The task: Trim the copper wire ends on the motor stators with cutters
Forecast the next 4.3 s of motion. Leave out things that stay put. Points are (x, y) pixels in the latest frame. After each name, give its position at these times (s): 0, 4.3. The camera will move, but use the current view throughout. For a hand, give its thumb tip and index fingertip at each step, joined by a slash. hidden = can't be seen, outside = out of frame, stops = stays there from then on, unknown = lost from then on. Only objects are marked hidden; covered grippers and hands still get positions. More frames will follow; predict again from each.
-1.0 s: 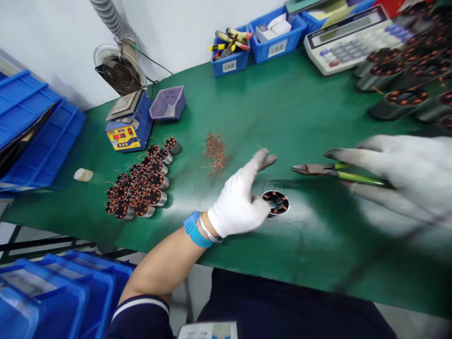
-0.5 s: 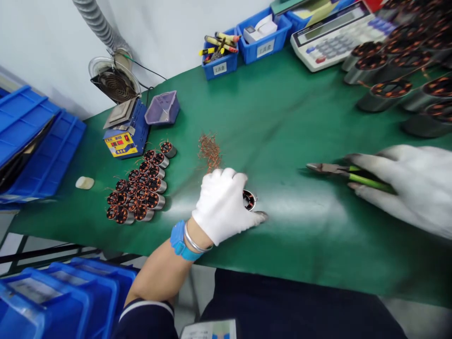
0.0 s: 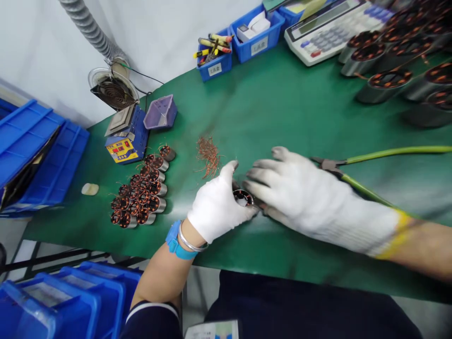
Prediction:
green-handled wire cutters: (346, 170) (295, 201)
copper-wound motor stator: (242, 200) (250, 208)
left hand: (255, 206)/(236, 163) (229, 173)/(223, 154)
right hand: (261, 196)/(252, 186) (308, 217)/(290, 189)

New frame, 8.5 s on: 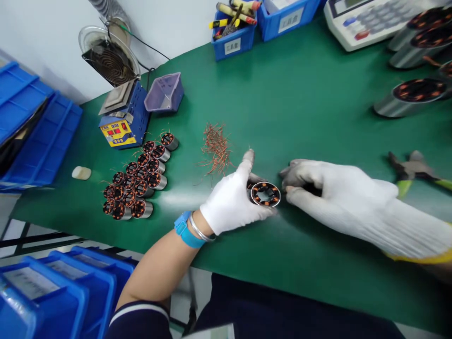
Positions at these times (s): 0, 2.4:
copper-wound motor stator: (265, 195) (277, 204)
left hand: (278, 215)/(251, 151) (278, 206)/(272, 197)

